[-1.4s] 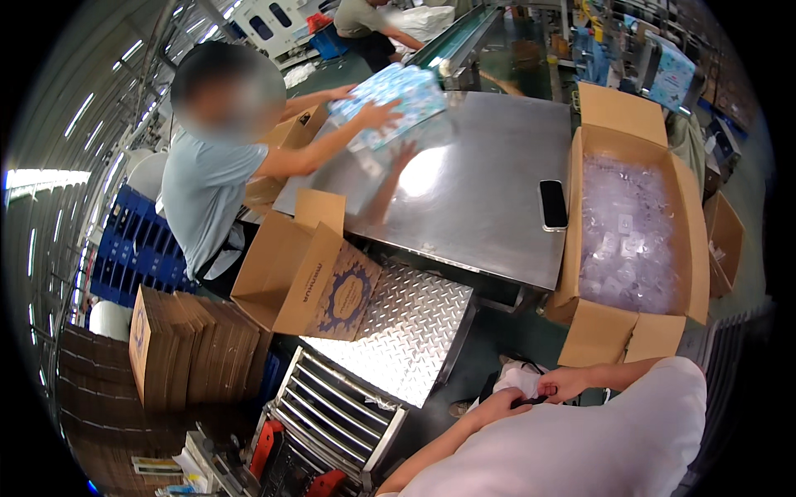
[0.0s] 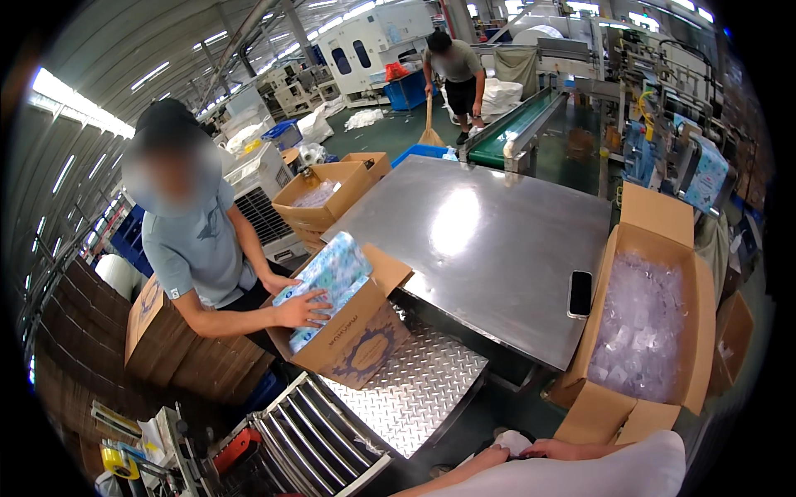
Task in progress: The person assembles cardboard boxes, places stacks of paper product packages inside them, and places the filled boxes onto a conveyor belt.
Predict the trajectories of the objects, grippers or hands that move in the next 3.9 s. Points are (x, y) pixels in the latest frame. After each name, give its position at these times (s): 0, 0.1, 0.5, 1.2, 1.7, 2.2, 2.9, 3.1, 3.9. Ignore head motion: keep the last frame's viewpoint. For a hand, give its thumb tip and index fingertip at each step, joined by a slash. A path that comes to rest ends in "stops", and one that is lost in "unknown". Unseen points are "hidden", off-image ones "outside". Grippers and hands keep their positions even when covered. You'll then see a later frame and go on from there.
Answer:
left hand: (519, 465)/(517, 459) (517, 463)/(516, 456) (519, 461)/(512, 456) (522, 462)/(518, 457) (523, 464)/(521, 456) (518, 466)/(519, 454) (406, 447)/(418, 443) (352, 467)/(365, 461) outside
right hand: (529, 464)/(520, 456) (528, 461)/(518, 454) (526, 459)/(517, 453) (530, 464)/(520, 456) (533, 468)/(524, 456) (532, 468)/(523, 458) (540, 453)/(531, 448) (542, 451)/(534, 447) (428, 495)/(426, 496)

